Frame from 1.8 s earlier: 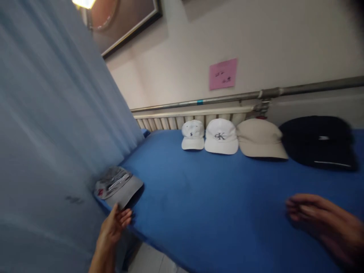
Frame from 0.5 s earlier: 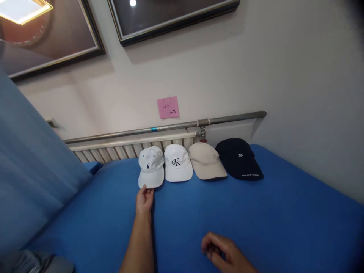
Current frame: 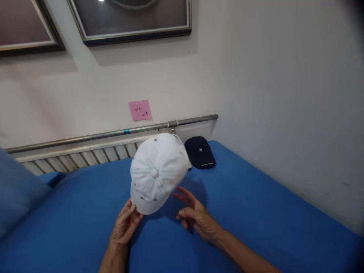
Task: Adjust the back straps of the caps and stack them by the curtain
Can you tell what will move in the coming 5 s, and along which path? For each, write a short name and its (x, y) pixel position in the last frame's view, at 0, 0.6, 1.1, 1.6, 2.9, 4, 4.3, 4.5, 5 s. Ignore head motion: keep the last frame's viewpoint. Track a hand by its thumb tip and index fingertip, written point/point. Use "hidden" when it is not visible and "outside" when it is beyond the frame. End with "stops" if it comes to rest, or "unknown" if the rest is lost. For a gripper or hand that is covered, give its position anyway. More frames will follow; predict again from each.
pale cap with small pony logo: (158, 173) (182, 220) (181, 221) (166, 220) (166, 220) (169, 223) stops
left hand: (136, 205)/(135, 194) (151, 206)/(149, 190) (171, 243)/(176, 232) (166, 221)/(167, 216) (173, 221)/(174, 221) (169, 226)/(172, 226) (173, 227)/(175, 221) (173, 225)/(175, 221) (164, 224)/(167, 222)
right hand: (179, 211)/(175, 189) (184, 210)/(185, 206) (185, 200)/(185, 199) (180, 223)/(173, 218) (176, 224)/(172, 217) (184, 221)/(178, 215) (182, 222)/(178, 224) (181, 224)/(177, 224) (192, 204)/(191, 205)

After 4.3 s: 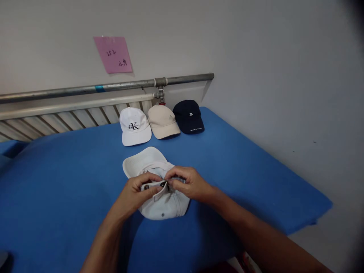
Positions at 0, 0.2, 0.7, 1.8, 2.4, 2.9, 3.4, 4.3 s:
pale cap with small pony logo: (156, 184) (157, 183) (157, 184) (172, 189) outside outside stops
white CK cap: (135, 127) (135, 127) (135, 127) (135, 127) (135, 127) (135, 127) (134, 126) (158, 178)
left hand: (161, 187)/(163, 181) (161, 184)/(163, 180) (152, 185)/(155, 182) (123, 186)/(125, 183) outside (93, 190)/(91, 188) (125, 138)/(127, 137) unknown
right hand: (171, 181)/(166, 183) (169, 183)/(165, 183) (181, 165)/(180, 166) (189, 150)/(187, 148) unknown

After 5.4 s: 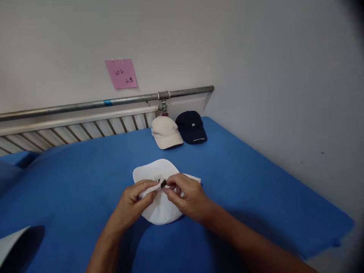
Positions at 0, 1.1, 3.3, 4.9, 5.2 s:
white CK cap: (160, 191) (159, 191) (8, 227) stops
beige cap: (166, 132) (166, 132) (166, 132) (156, 193) (161, 186)
left hand: (155, 194)/(160, 185) (155, 191)/(161, 182) (7, 242)/(10, 234) (127, 179)/(120, 167) (137, 196)/(146, 188)

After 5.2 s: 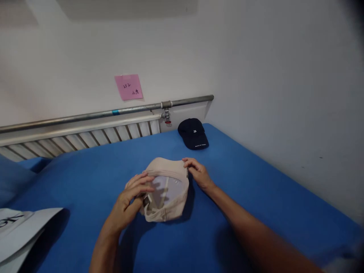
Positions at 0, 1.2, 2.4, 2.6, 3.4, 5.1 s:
beige cap: (166, 190) (166, 182) (164, 184) (163, 185) (163, 187) outside
left hand: (144, 197)/(152, 189) (164, 196)/(167, 194) (163, 204)/(167, 187) (164, 207)/(169, 194) (163, 201)/(166, 205) (11, 210)/(19, 207)
right hand: (188, 168)/(185, 168) (168, 193)/(166, 195) (167, 200)/(166, 202) (170, 202)/(169, 200) (174, 201)/(161, 197) unknown

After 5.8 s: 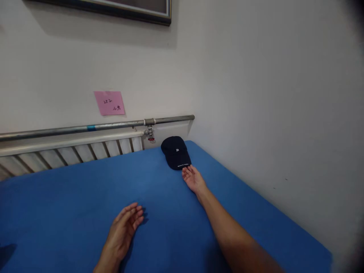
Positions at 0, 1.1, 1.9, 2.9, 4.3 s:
dark navy cap: (176, 152) (137, 218) (134, 206) stops
left hand: (136, 209)/(138, 204) (117, 215)/(109, 218) (117, 251)/(124, 222) (133, 231)/(142, 226) (129, 237)/(133, 236)
right hand: (190, 165)/(189, 165) (162, 181)/(160, 179) (147, 213)/(145, 219) (147, 222)/(141, 221) (146, 222)/(141, 224)

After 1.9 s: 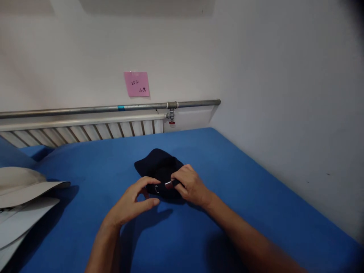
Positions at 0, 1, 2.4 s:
left hand: (151, 201)/(156, 183) (162, 191)/(168, 190) (160, 194)/(163, 194)

